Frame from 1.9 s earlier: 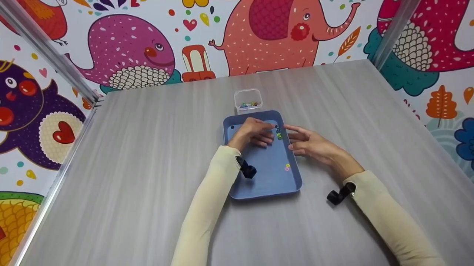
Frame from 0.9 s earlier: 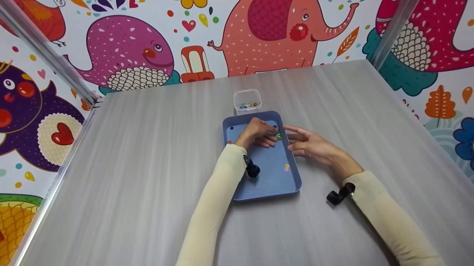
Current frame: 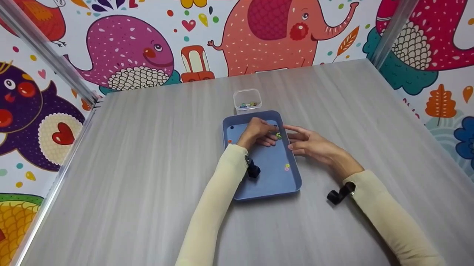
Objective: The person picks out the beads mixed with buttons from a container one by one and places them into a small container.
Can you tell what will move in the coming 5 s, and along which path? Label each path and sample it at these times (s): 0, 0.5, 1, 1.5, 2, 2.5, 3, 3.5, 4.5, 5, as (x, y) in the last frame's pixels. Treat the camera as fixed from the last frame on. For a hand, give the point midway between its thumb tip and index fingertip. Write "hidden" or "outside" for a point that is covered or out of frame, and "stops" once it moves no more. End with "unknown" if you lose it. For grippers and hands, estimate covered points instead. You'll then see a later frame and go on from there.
small light blue bead: (278, 132) (277, 131) (275, 130) (271, 130) (271, 128) (269, 123) (261, 116) (252, 109) (242, 105) (239, 105)
left hand: (276, 134) (276, 135) (274, 135) (271, 134) (269, 132) (267, 127) (259, 119) (253, 115) (241, 108) (238, 109)

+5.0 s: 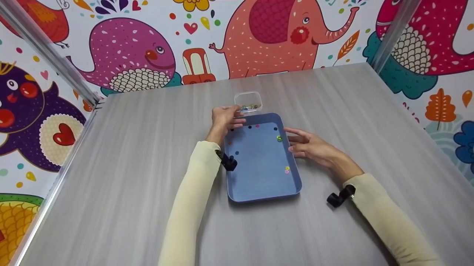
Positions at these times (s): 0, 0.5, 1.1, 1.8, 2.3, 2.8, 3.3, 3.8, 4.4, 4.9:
left hand: (239, 111) (240, 111) (243, 112) (253, 117) (259, 123) (263, 131) (266, 135) (270, 137) (273, 137) (275, 139)

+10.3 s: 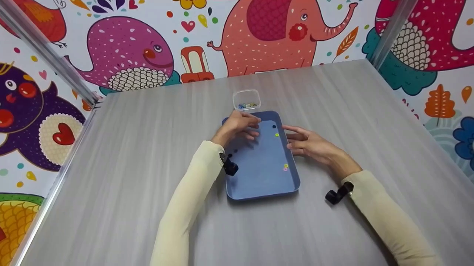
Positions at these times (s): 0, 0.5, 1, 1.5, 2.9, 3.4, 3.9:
small green bead: (260, 121) (256, 116) (252, 111) (249, 107) (243, 105) (243, 106) hidden
left hand: (259, 125) (256, 120) (252, 114) (249, 111) (242, 107) stops

